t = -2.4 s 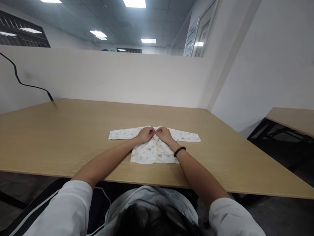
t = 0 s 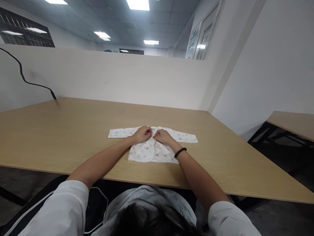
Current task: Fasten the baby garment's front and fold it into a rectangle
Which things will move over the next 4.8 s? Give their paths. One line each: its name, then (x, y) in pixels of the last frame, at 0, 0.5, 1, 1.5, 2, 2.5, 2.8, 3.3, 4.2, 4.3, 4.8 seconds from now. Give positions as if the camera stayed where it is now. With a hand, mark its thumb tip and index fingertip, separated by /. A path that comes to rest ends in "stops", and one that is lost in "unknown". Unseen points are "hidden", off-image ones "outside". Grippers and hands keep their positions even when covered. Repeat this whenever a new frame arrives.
left hand: (150, 135)/(151, 135) (154, 139)/(153, 140) (155, 138)/(152, 139) (155, 135)/(150, 140) (153, 140)/(151, 140) (152, 140)/(152, 140) (152, 139)/(151, 140) (150, 139)/(149, 139) (153, 146)/(149, 145) stops

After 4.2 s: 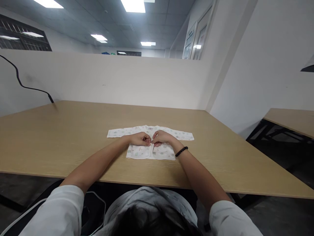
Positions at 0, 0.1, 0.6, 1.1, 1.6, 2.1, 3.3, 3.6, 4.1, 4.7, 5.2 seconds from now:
left hand: (152, 146)/(148, 146) (152, 145)/(148, 146) (151, 145)/(148, 146) (153, 139)/(147, 143) (151, 142)/(147, 144) (151, 143)/(146, 145) (150, 145)/(145, 145) (150, 146)/(147, 144) (149, 140)/(148, 140) (146, 138)/(147, 132) (142, 155)/(145, 149)
right hand: (152, 145)/(153, 141) (151, 144)/(152, 141) (153, 145)/(154, 138) (154, 141)/(153, 137) (154, 143)/(152, 140) (153, 144)/(152, 141) (153, 144)/(152, 143) (153, 144)/(152, 144) (154, 142)/(151, 140) (159, 134)/(164, 135) (156, 137)/(153, 133)

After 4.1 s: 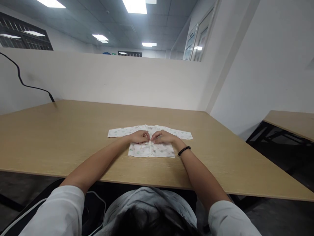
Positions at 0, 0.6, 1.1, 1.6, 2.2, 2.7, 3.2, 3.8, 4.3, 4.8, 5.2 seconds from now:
white patterned baby shirt: (151, 142) (150, 143) (150, 144) (152, 149) (152, 149) (152, 148) stops
left hand: (149, 140)/(148, 140) (147, 138)/(148, 133) (143, 155)/(146, 149) (145, 174)/(150, 170) (145, 174)/(148, 170) (145, 174)/(148, 170) (146, 175)/(150, 166) (147, 175)/(151, 160) (148, 176)/(151, 162) (146, 147)/(145, 138) (149, 133)/(148, 127)
right hand: (154, 142)/(151, 141) (159, 135)/(164, 135) (156, 137)/(153, 134) (159, 139)/(159, 140) (156, 135)/(156, 133) (156, 135)/(157, 134) (157, 134)/(156, 132) (161, 129)/(161, 129) (165, 134)/(170, 130) unknown

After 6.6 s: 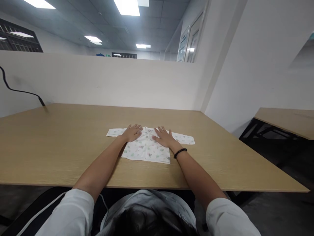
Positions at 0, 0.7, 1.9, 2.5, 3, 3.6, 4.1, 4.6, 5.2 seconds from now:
left hand: (142, 133)/(143, 129) (144, 135)/(146, 132) (133, 131)/(130, 127) (122, 130)/(117, 128) (119, 130)/(114, 129) (114, 130)/(111, 129) (127, 127)/(130, 123) (142, 138)/(148, 136) (143, 139)/(148, 135)
right hand: (152, 137)/(155, 129) (139, 151)/(138, 142) (141, 148)/(137, 138) (166, 134)/(169, 130) (170, 132)/(174, 130) (183, 134)/(184, 133) (174, 131)/(172, 127) (151, 139)/(149, 135) (148, 140)/(149, 135)

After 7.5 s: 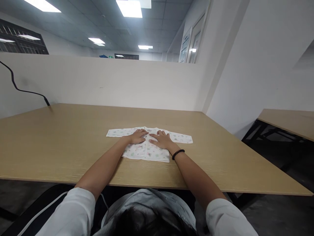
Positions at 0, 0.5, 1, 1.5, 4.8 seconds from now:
white patterned baby shirt: (147, 142) (147, 142) (147, 142) (147, 142) (166, 149)
left hand: (144, 140)/(149, 134) (144, 140)/(149, 134) (144, 140)/(149, 134) (144, 140)/(149, 134) (161, 146)/(166, 135)
right hand: (149, 140)/(149, 135) (147, 141)/(150, 134) (148, 139)/(151, 133) (148, 140)/(150, 134) (176, 114)/(167, 122)

